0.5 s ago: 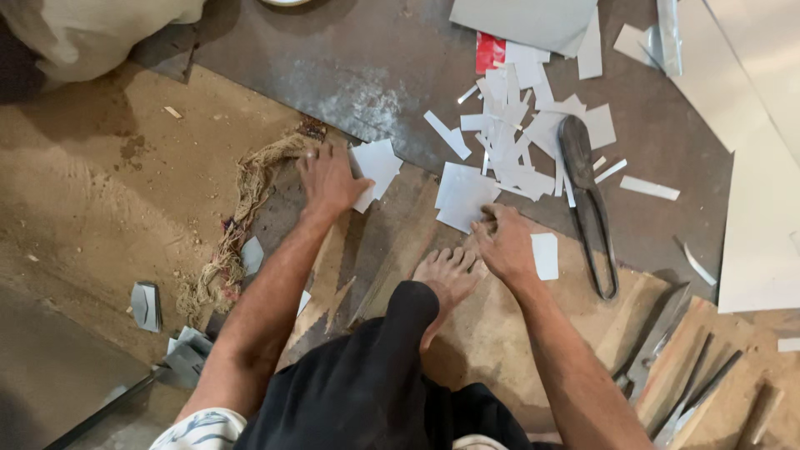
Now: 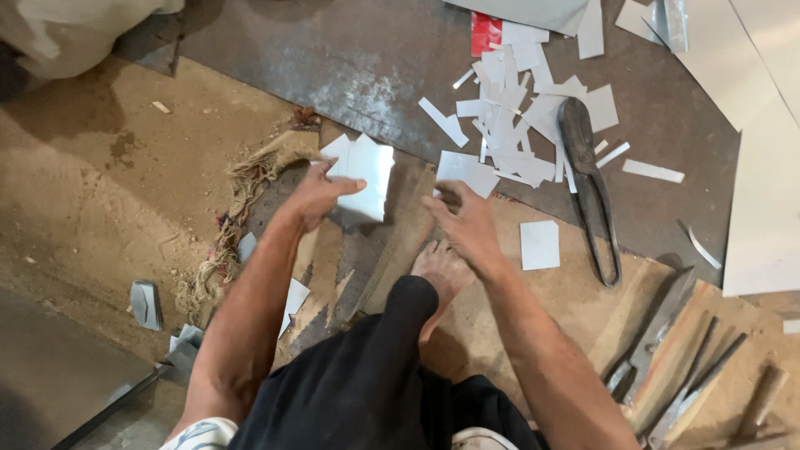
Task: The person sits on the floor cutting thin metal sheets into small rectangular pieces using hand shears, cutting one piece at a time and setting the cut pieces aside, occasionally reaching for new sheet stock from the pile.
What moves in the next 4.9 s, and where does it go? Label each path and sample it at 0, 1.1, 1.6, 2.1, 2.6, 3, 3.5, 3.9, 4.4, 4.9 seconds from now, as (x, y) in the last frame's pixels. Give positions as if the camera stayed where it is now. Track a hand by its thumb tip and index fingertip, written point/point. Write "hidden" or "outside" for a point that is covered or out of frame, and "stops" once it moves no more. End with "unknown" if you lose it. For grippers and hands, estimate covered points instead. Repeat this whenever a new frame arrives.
stack of cut metal rectangles: (365, 177) (419, 227) (426, 227) (432, 227) (438, 227) (442, 223) (443, 217) (442, 202) (454, 208) (409, 180)
small square metal piece: (465, 175) hidden hidden hidden (492, 172) (465, 179) (487, 196) stops
left hand: (362, 188)/(336, 165) (419, 234)/(427, 226) unknown

